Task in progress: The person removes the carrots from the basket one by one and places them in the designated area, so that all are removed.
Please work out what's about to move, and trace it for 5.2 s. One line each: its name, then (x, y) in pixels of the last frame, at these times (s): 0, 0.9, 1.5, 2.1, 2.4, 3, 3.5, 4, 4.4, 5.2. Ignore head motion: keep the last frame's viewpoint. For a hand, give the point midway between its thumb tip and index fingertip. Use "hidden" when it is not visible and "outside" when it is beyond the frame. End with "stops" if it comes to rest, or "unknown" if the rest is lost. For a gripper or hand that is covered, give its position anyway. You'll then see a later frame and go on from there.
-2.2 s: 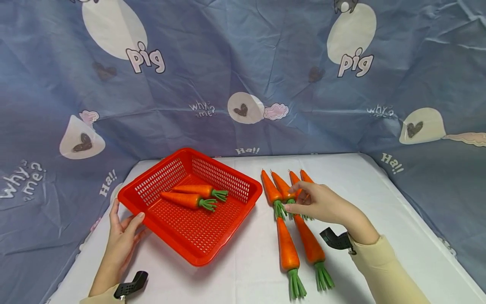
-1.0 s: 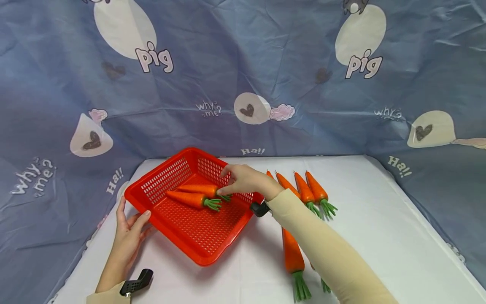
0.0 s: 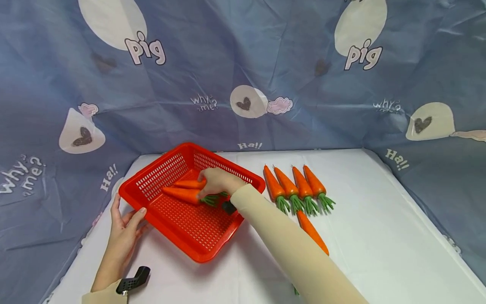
orange toy carrot with green top: (189, 196) (187, 198) (185, 201) (185, 203) (184, 201) (188, 200) (189, 194) (189, 189) (199, 183) (224, 177)
right hand: (193, 191) (188, 206) (183, 204) (176, 197) (177, 198) (187, 204) (194, 197) (197, 195) (205, 188) (227, 184)

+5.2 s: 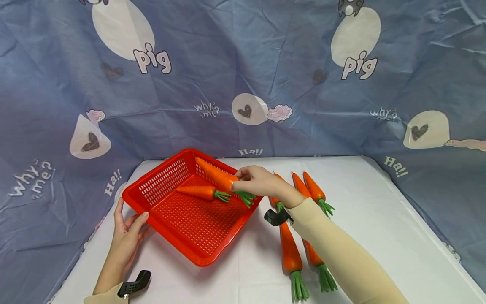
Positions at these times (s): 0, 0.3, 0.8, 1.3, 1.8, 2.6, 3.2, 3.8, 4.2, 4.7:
orange toy carrot with green top: (225, 180) (235, 182) (247, 186) (264, 192) (282, 199) (302, 206) (318, 216) (325, 226) (332, 233) (338, 242)
right hand: (227, 187) (237, 190) (251, 195) (267, 200) (284, 207) (302, 213) (317, 224) (323, 235) (330, 240) (336, 249)

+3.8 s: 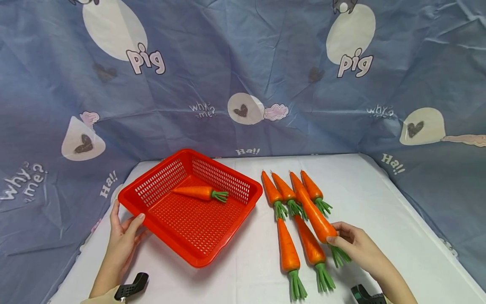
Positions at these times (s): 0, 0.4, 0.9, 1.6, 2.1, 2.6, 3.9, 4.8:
orange toy carrot with green top: (322, 225) (329, 232) (335, 241) (342, 253) (340, 256) (338, 255) (332, 255) (332, 252)
right hand: (320, 234) (327, 239) (333, 248) (340, 260) (340, 263) (337, 263) (332, 259) (325, 224)

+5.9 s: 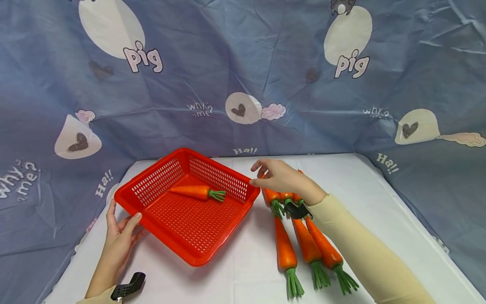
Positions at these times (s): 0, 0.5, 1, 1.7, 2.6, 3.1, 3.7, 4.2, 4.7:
right hand: (246, 179) (219, 175) (206, 180) (200, 188) (204, 199) (202, 199) (195, 203) (195, 201) (195, 193)

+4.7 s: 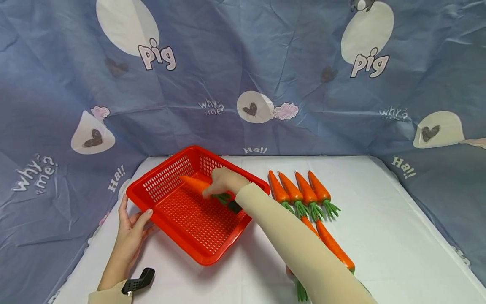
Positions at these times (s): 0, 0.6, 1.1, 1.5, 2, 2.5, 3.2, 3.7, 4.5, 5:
orange toy carrot with green top: (204, 187) (212, 180) (220, 176) (229, 172) (244, 172) (257, 177) (278, 182) (296, 185) (333, 202) (355, 221)
right hand: (205, 192) (216, 187) (225, 182) (231, 181) (245, 181) (258, 186) (278, 191) (295, 193) (329, 212) (352, 231)

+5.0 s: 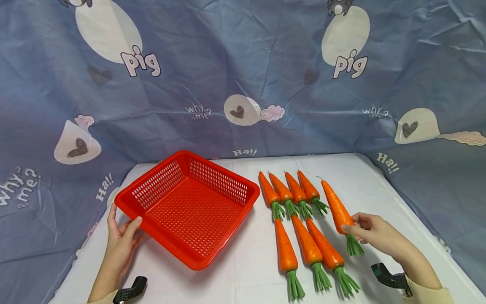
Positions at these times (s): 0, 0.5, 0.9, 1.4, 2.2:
orange toy carrot with green top: (342, 217) (360, 235) (360, 245) (352, 250) (343, 249)
right hand: (339, 227) (358, 244) (357, 253) (351, 258) (339, 250)

